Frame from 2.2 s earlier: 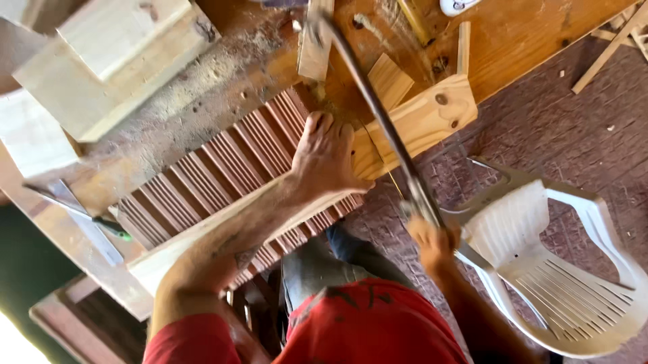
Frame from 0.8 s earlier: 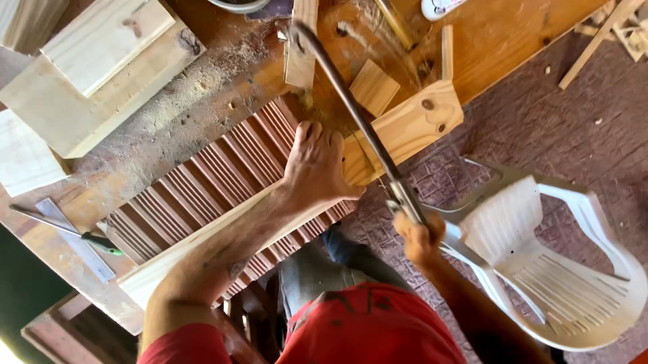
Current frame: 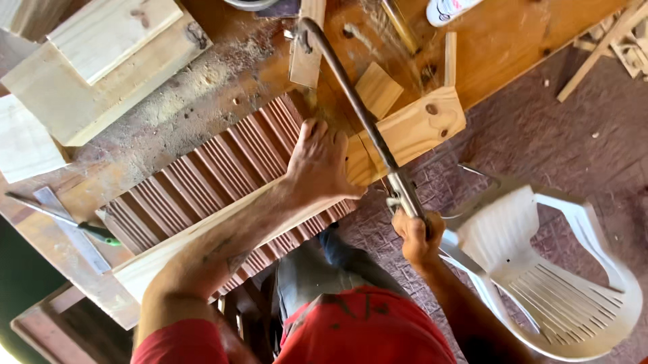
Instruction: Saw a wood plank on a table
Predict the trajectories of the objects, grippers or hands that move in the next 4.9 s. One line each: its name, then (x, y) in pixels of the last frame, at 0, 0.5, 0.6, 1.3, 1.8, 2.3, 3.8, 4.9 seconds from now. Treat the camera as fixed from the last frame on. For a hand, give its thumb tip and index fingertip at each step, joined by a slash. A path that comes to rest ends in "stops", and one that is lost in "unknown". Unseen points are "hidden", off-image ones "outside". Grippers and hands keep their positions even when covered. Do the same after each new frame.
metal-frame hacksaw: (367, 123) (384, 140) (403, 177) (391, 151) (405, 177) (373, 125) (385, 152) (391, 166)
left hand: (368, 186)/(339, 150) (370, 184)/(340, 145) (369, 187)/(339, 145) (368, 187)/(342, 141) (368, 183)/(339, 144) (360, 185)/(337, 148) (360, 183)/(336, 146) (355, 180)/(332, 143)
right hand: (407, 221)/(409, 227) (432, 230)/(432, 251) (456, 268)/(453, 287) (434, 240)/(443, 255) (447, 272)/(451, 281) (430, 223)/(430, 242) (419, 213)/(418, 233) (438, 245)/(439, 263)

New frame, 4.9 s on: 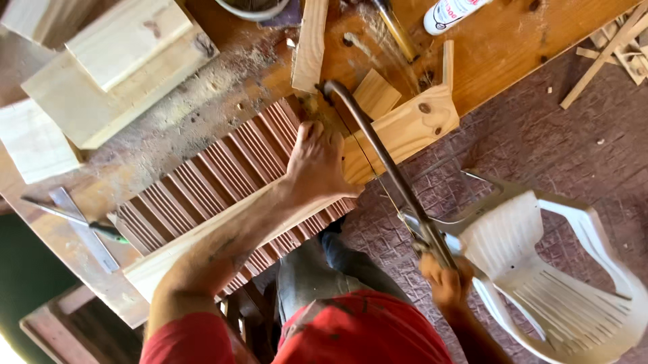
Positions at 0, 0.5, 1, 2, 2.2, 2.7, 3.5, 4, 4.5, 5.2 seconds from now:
metal-frame hacksaw: (391, 174) (359, 120) (358, 116) (462, 121) (492, 124) (512, 136) (379, 158) (379, 150) stops
long pine plank: (294, 194) (292, 193) (298, 189) (258, 226) (255, 223) (329, 174) (337, 160) (339, 156) (339, 153) (340, 149)
left hand: (355, 185)/(333, 150) (357, 188)/(334, 151) (362, 186)/(336, 150) (345, 199)/(314, 148) (286, 246)/(253, 190) (340, 197)/(324, 154) (350, 183)/(322, 146) (354, 168)/(326, 140) stops
right hand: (437, 251)/(438, 270) (422, 219)/(423, 231) (418, 211)/(413, 230) (515, 251)/(486, 261) (540, 254)/(504, 262) (552, 263)/(517, 271) (446, 257)/(439, 270) (444, 253)/(439, 267) (442, 259)/(435, 272) (444, 257)/(436, 271)

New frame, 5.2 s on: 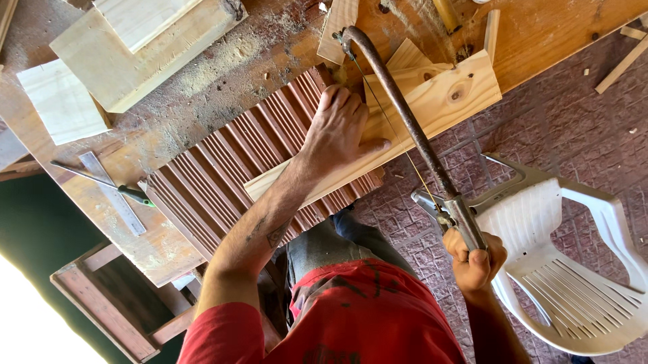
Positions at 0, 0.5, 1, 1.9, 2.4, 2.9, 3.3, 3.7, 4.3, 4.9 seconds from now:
metal-frame hacksaw: (413, 136) (416, 135) (417, 136) (417, 136) (415, 127) (402, 90) (392, 91) (393, 91) (425, 142) (402, 110)
long pine plank: (375, 131) (374, 131) (374, 132) (376, 132) (376, 134) (375, 135) (372, 135) (371, 135) (366, 140) (369, 146)
left hand: (390, 147)/(357, 122) (388, 147)/(355, 123) (383, 120)/(357, 125) (380, 117)/(357, 126) (379, 120)/(358, 127) (377, 124)/(357, 124) (375, 125)/(356, 127) (380, 119)/(357, 122) (374, 120)/(355, 124) (377, 124)/(355, 125)
right hand: (478, 250)/(465, 263) (482, 249)/(466, 262) (479, 251)/(468, 262) (481, 249)/(468, 262) (472, 234)/(463, 249) (451, 211)/(447, 221) (443, 202)/(439, 222) (445, 206)/(442, 224) (465, 243)/(467, 253) (447, 217)/(446, 233)

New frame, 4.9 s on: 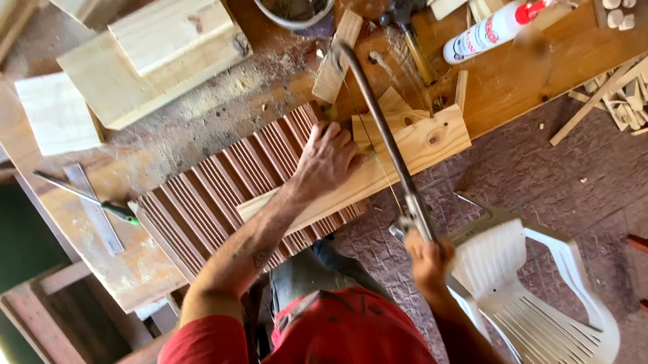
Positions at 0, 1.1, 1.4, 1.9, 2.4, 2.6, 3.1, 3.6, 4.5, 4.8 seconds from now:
metal-frame hacksaw: (387, 142) (381, 131) (371, 126) (386, 159) (391, 165) (379, 128) (379, 133) (376, 132) (384, 131) (384, 136)
long pine plank: (356, 172) (356, 166) (356, 162) (359, 164) (359, 166) (360, 162) (361, 160) (363, 159) (363, 162) (367, 166)
left hand: (365, 152)/(345, 152) (357, 150)/(342, 151) (358, 153)/(341, 155) (360, 153)/(342, 155) (359, 152)/(343, 156) (360, 150)/(343, 152) (367, 143)/(348, 149) (367, 142)/(347, 147) (366, 153)/(349, 153) (369, 203)/(348, 150)
right hand: (426, 241)/(425, 257) (423, 234)/(423, 240) (421, 230)/(424, 240) (429, 240)/(426, 248) (429, 252)/(425, 260) (422, 222)/(412, 237) (432, 229)/(419, 241) (434, 232)/(418, 242) (426, 230)/(417, 249) (426, 232)/(417, 250)

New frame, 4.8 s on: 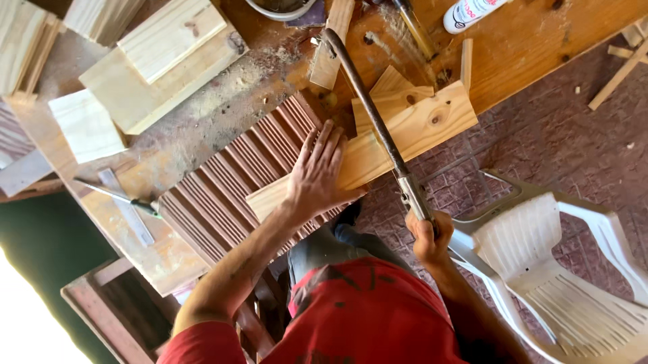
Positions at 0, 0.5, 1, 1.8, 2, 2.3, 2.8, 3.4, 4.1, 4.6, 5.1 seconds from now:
metal-frame hacksaw: (378, 123) (377, 125) (388, 130) (393, 150) (370, 111) (395, 140) (372, 107) (376, 118) (384, 124) (369, 95) (392, 132)
right hand: (424, 217)/(418, 235) (420, 213)/(417, 232) (434, 223)/(429, 242) (441, 231)/(441, 256) (422, 199)/(423, 223) (422, 187)/(421, 213) (422, 190)/(422, 212) (425, 202)/(426, 223) (417, 208)/(419, 218) (414, 191)/(411, 211) (434, 218)/(440, 224)

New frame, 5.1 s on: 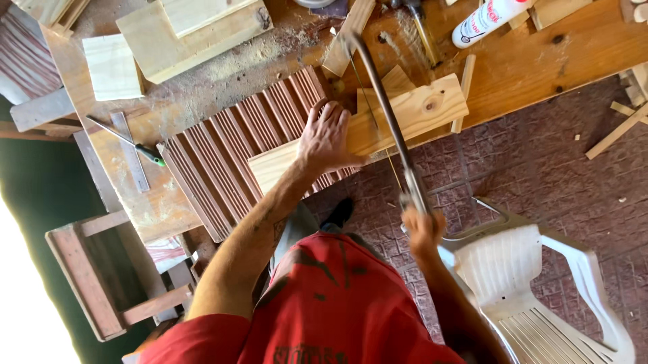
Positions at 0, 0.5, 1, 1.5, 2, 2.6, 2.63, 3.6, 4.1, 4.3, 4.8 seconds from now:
metal-frame hacksaw: (391, 123) (395, 149) (385, 119) (372, 82) (375, 70) (387, 120) (388, 120) (397, 156) (391, 164) (393, 163) (389, 154)
long pine plank: (358, 135) (356, 138) (357, 135) (354, 135) (358, 131) (352, 124) (353, 124) (365, 141) (360, 149) (360, 151) (361, 140)
left hand: (361, 163)/(347, 123) (362, 161)/(346, 121) (365, 165)/(346, 123) (363, 164)/(346, 124) (366, 163)/(347, 122) (361, 152)/(338, 112) (361, 152)/(339, 112) (369, 169)/(351, 124) (363, 175)/(351, 132) (363, 177)/(350, 133) (363, 170)/(348, 130)
right hand: (416, 211)/(420, 216) (409, 187)/(408, 206) (414, 206)/(410, 227) (405, 172)/(401, 199) (407, 168)/(400, 193) (433, 202)/(431, 224) (432, 204)/(430, 226) (420, 250)/(404, 261) (416, 251)/(410, 262) (422, 252)/(412, 261) (425, 238)/(420, 258)

